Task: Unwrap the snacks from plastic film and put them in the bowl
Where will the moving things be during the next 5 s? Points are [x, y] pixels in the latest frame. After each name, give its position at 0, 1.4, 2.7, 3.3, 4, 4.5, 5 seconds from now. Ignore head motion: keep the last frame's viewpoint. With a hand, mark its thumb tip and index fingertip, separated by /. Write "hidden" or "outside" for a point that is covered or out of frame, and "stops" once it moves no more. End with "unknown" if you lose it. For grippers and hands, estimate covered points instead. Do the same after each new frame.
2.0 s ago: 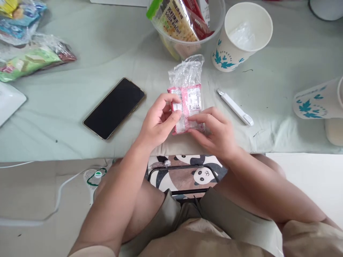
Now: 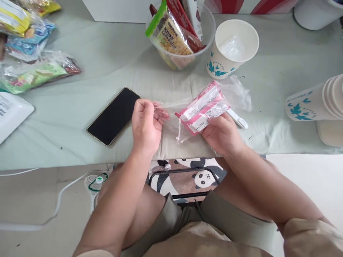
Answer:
pink Nabati wafer packet: [204, 109] [204, 126] outside [200, 11] [203, 24] stops
clear plastic film: [196, 107] [164, 107] [152, 117] [149, 117] [155, 120] [197, 118] [183, 113]
left hand: [153, 99]/[152, 109] [157, 102]/[149, 113] [126, 94]/[123, 105] [124, 97]/[120, 109] [137, 97]/[132, 112] [154, 96]/[157, 106] [147, 105]/[140, 111]
right hand: [205, 117]/[198, 107] [200, 117]/[181, 119] [240, 1]/outside [196, 29]/outside [179, 125]/[181, 103] [238, 94]/[239, 97] [225, 107]/[225, 104]

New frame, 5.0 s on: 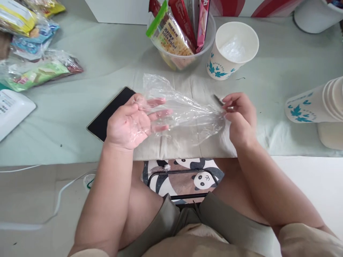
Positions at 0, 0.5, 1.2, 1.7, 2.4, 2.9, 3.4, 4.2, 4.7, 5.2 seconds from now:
clear plastic film: [182, 113] [167, 149] [185, 110] [182, 119] [181, 138] [187, 117] [188, 128] [187, 120] [184, 127] [187, 127]
left hand: [146, 104]/[139, 110] [133, 88]/[155, 103] [162, 105]/[148, 88] [156, 109]/[152, 99] [162, 104]/[156, 111] [153, 94]/[178, 112] [176, 124]/[178, 127] [181, 123]/[180, 118] [170, 110]/[172, 120] [177, 124]/[179, 114]
right hand: [224, 107]/[224, 105] [185, 124]/[187, 129] [219, 99]/[220, 97] [206, 117]/[211, 97] [219, 106]/[219, 99] [193, 117]/[196, 117] [204, 125]/[199, 132] [192, 124]/[194, 112] [203, 129]/[196, 138] [189, 133]/[190, 134]

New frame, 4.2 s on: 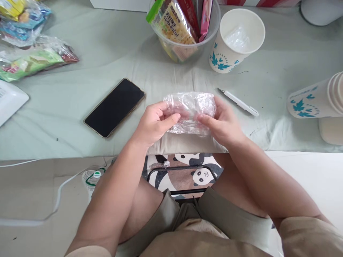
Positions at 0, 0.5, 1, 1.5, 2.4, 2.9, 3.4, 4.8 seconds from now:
pink Nabati wafer packet: [206, 17] [206, 17] [206, 17] [206, 17] [206, 17] [206, 17] [206, 17] outside
clear plastic film: [189, 113] [186, 120] [189, 121] [197, 114] [233, 35] hidden hidden hidden
white paper cup with teal leaves: [237, 40] [237, 40] [237, 40] [237, 40] [237, 40] [257, 29] [324, 19] outside
clear plastic bowl of snacks: [184, 30] [184, 30] [184, 30] [184, 30] [184, 30] [184, 30] [184, 30] [320, 28]
left hand: [183, 116]/[182, 111] [172, 101]/[174, 113] [178, 117]/[180, 107] [189, 120]/[189, 113] [185, 106]/[185, 109] [187, 105]/[188, 111] [188, 95]/[190, 100] [286, 28]/[283, 19]
right hand: [194, 116]/[196, 105] [206, 121]/[198, 131] [191, 126]/[191, 127] [200, 117]/[210, 111] [246, 31]/[244, 31] [258, 46]/[256, 50] [316, 18]/outside [298, 62]/[300, 61]

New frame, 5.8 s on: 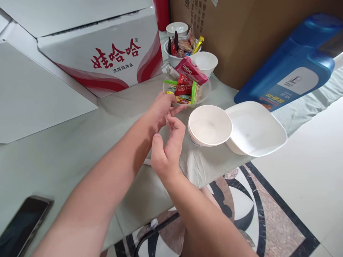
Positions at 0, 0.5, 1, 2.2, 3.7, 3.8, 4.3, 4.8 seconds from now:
pink Nabati wafer packet: [192, 71] [220, 70] [216, 59] [185, 67] hidden hidden hidden hidden
clear plastic bowl of snacks: [186, 89] [210, 88] [207, 78] [201, 70] stops
left hand: [179, 102]/[175, 93] [199, 97]/[202, 90] [200, 70]/[200, 76] [88, 149]/[82, 149] outside outside outside outside
right hand: [158, 136]/[165, 120] [157, 135]/[163, 120] [162, 133]/[170, 119] [124, 164]/[117, 157] outside outside outside outside

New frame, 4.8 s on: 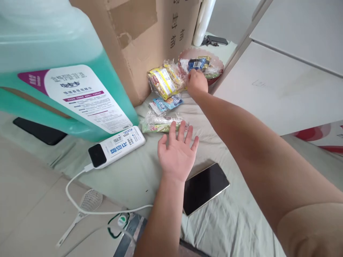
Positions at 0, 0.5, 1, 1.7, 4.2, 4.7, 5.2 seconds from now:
pink ribbed bowl with gold rim: [201, 67] [196, 58] [191, 80] [335, 219] [316, 221] stops
white biscuit stick packet in film: hidden hidden [174, 79] [276, 198] [213, 149] [209, 156] hidden
dark blue snack packet in film: [197, 65] [201, 54] [200, 78] [327, 221] [191, 76] stops
red and yellow snack packet in film: hidden hidden hidden [281, 181] [201, 130] stops
left hand: [168, 131]/[174, 120] [163, 131]/[172, 122] [160, 131]/[173, 122] [283, 189]/[290, 175] [216, 158]/[206, 138] [208, 153]/[205, 147] unknown
right hand: [187, 76]/[187, 79] [194, 74]/[194, 69] [202, 106]/[205, 109] outside outside outside outside

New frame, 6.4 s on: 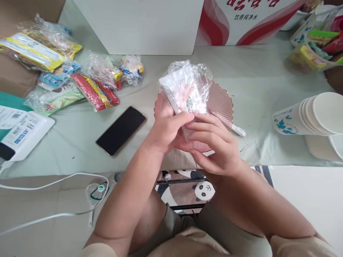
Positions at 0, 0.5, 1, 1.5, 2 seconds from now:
white biscuit stick packet in film: [185, 93] [204, 112] [220, 128] [206, 108] [187, 96]
white utility knife: [236, 129] [236, 129] [236, 129] [236, 129] [243, 110]
right hand: [192, 145]/[189, 141] [238, 129]/[248, 102] [249, 118]/[244, 117] [242, 123]/[235, 117] [243, 119]/[246, 121]

